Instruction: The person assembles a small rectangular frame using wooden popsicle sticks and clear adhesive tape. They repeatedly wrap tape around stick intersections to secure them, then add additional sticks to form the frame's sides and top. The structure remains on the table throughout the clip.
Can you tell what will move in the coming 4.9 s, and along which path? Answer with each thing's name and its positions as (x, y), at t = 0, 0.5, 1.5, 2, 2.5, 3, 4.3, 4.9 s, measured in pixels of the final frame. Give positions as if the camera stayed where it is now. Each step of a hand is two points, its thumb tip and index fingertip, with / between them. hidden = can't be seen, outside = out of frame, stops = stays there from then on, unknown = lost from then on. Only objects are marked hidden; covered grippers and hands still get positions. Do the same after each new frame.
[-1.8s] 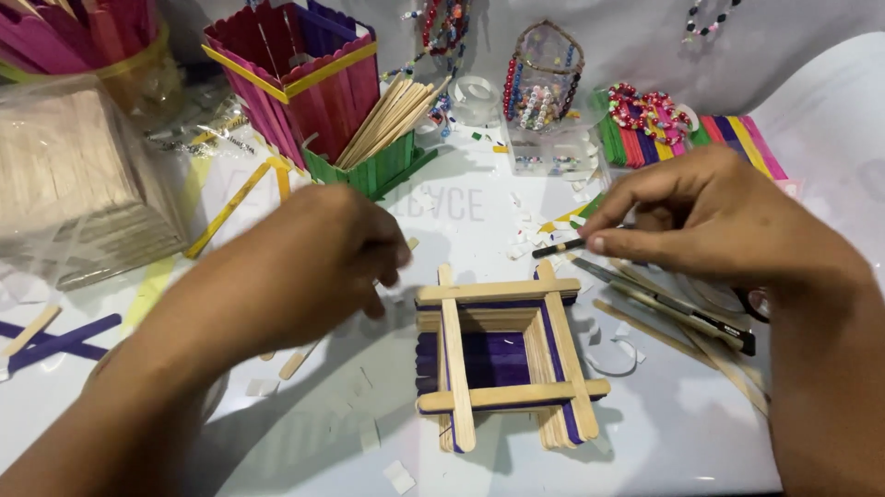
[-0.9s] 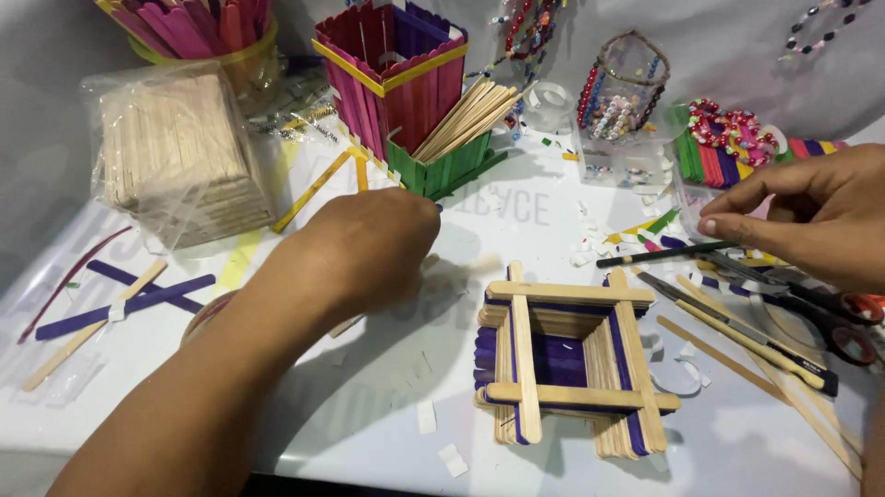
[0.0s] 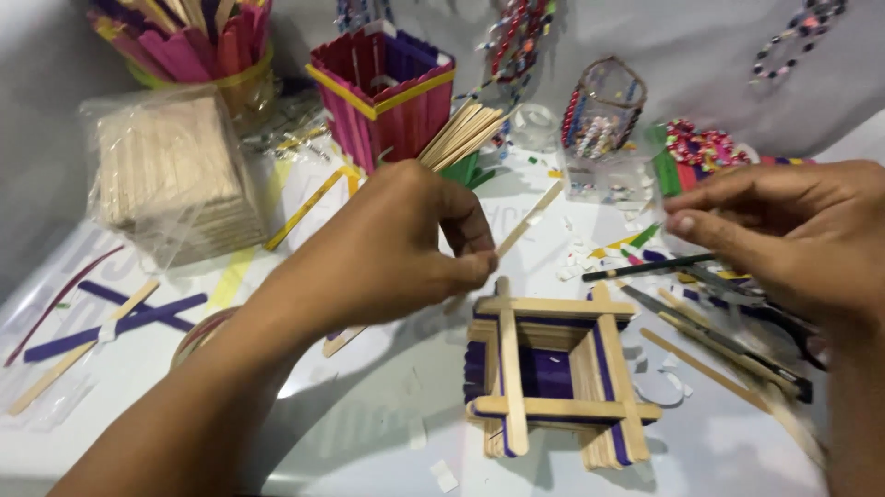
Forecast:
plain wooden popsicle stick with white tape: (501, 251) (605, 301) (580, 322) (558, 308) (519, 247) (523, 263) (533, 256) (535, 265)
yellow and black utility knife: (723, 345) (723, 345) (723, 345) (723, 345) (726, 336) (731, 269) (686, 262) hidden
left hand: (488, 265)/(475, 282) (585, 343)/(574, 355) (591, 334)/(591, 347) (565, 307)/(566, 325) (531, 249)/(533, 261) (534, 258)/(535, 276) (543, 248)/(544, 265) (541, 256)/(540, 289)
right hand: (667, 211)/(674, 202) (600, 328)/(602, 317) (594, 325)/(601, 306) (663, 243)/(644, 215) (695, 332)/(724, 320) (700, 253)/(669, 216) (623, 267)/(604, 225) (597, 292)/(589, 266)

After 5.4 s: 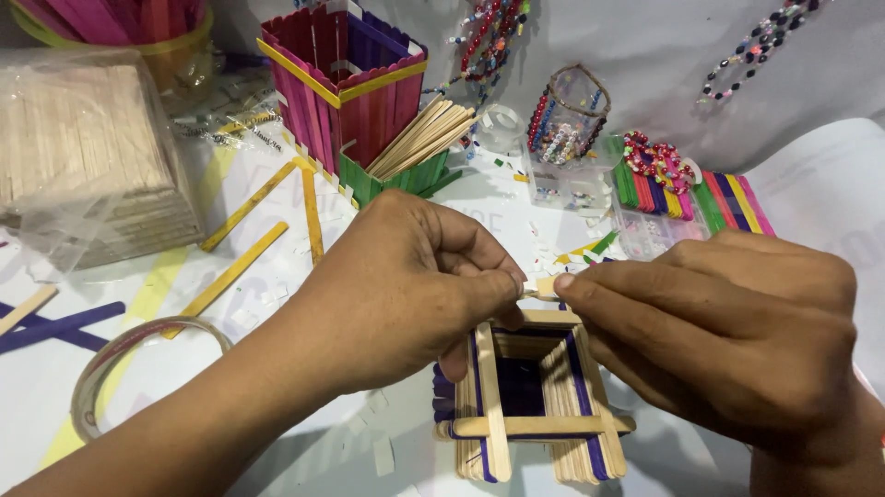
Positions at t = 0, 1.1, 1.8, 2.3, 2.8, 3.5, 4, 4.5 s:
plain wooden popsicle stick with white tape: (514, 290) (531, 303) (532, 316) (530, 312) (532, 313) (533, 309) (532, 316) (538, 321)
left hand: (518, 284)/(516, 313) (527, 315)/(524, 332) (529, 316)/(540, 337) (521, 307)/(530, 331) (531, 313)/(537, 335) (527, 309)/(537, 332) (523, 311)/(535, 339) (532, 324)/(538, 347)
right hand: (574, 315)/(573, 294) (581, 338)/(580, 313) (598, 368)/(577, 319) (594, 354)/(587, 322) (592, 354)/(582, 319) (596, 343)/(591, 314) (599, 346)/(586, 318) (603, 359)/(583, 323)

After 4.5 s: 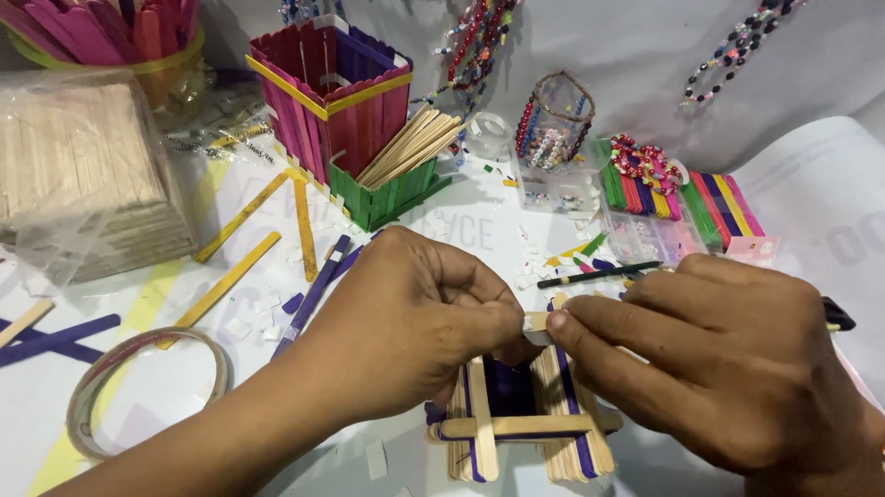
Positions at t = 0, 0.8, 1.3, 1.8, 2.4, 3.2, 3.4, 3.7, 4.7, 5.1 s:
plain wooden popsicle stick with white tape: (520, 323) (518, 315) (520, 311) (519, 306) (520, 313) (509, 334) (524, 328) (528, 326) (516, 335) (512, 298)
left hand: (514, 326)/(521, 348) (516, 314)/(524, 338) (529, 302)/(524, 331) (519, 303)/(526, 327) (522, 306)/(523, 330) (523, 299)/(517, 350) (525, 333)/(528, 348) (519, 328)/(516, 355) (509, 318)/(514, 364) (508, 274)/(507, 326)
right hand: (582, 358)/(562, 324) (571, 340)/(575, 318) (582, 346)/(580, 311) (578, 336)/(576, 302) (569, 348)/(567, 316) (599, 386)/(564, 334) (598, 381)/(565, 331) (578, 366)/(556, 329) (605, 386)/(580, 336) (638, 286)/(631, 286)

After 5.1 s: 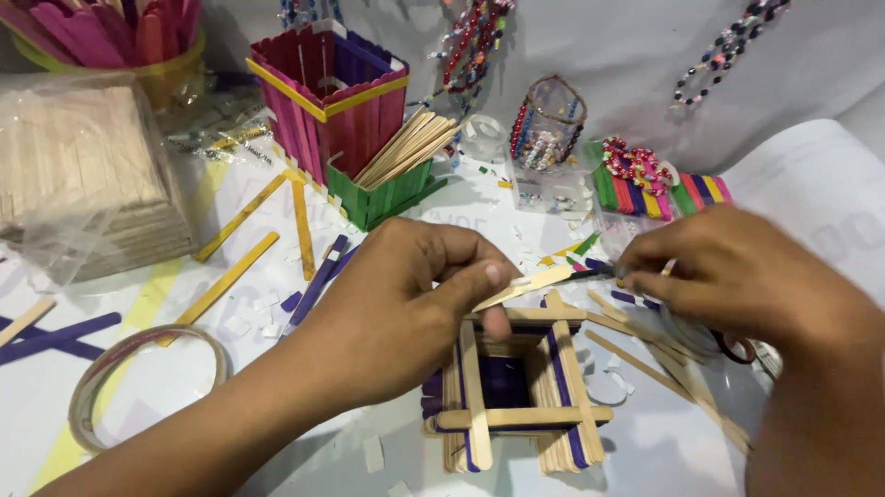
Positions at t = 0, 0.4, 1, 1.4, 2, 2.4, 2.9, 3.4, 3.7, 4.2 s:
plain wooden popsicle stick with white tape: (509, 291) (519, 318) hidden hidden hidden (544, 324) (526, 322) (546, 339) (548, 338) (548, 346)
yellow and black utility knife: (678, 290) (678, 357) stops
left hand: (505, 269)/(504, 318) (513, 326)/(523, 322) (511, 342)/(495, 328) (505, 339)/(516, 329) (502, 351)/(508, 359) (551, 338)/(528, 351) (566, 362)/(531, 365) (558, 377)/(545, 375) (560, 383)/(552, 377) (572, 396)/(591, 369)
right hand: (631, 283)/(624, 283) (579, 287)/(579, 230) (537, 332)/(539, 316) (530, 346)/(549, 322) (569, 366)/(580, 372) (569, 336)/(581, 346) (573, 335)/(578, 342) (583, 343)/(584, 350) (589, 342)/(590, 351) (590, 346)/(591, 353)

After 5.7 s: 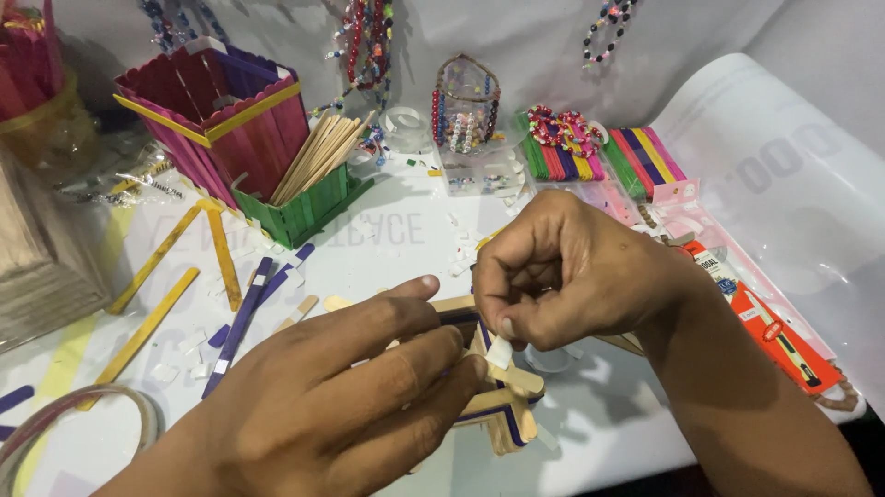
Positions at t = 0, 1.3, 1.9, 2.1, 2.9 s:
plain wooden popsicle stick with white tape: (463, 353) (448, 348) (453, 332) (427, 278) (424, 272)
left hand: (454, 370)/(464, 371) (464, 374)/(459, 370) (401, 421)/(450, 334) (423, 291)/(408, 270) (420, 290)/(407, 273)
right hand: (507, 329)/(506, 335) (493, 345)/(506, 339) (465, 348)/(477, 351) (499, 297)/(488, 294) (544, 251)/(504, 235)

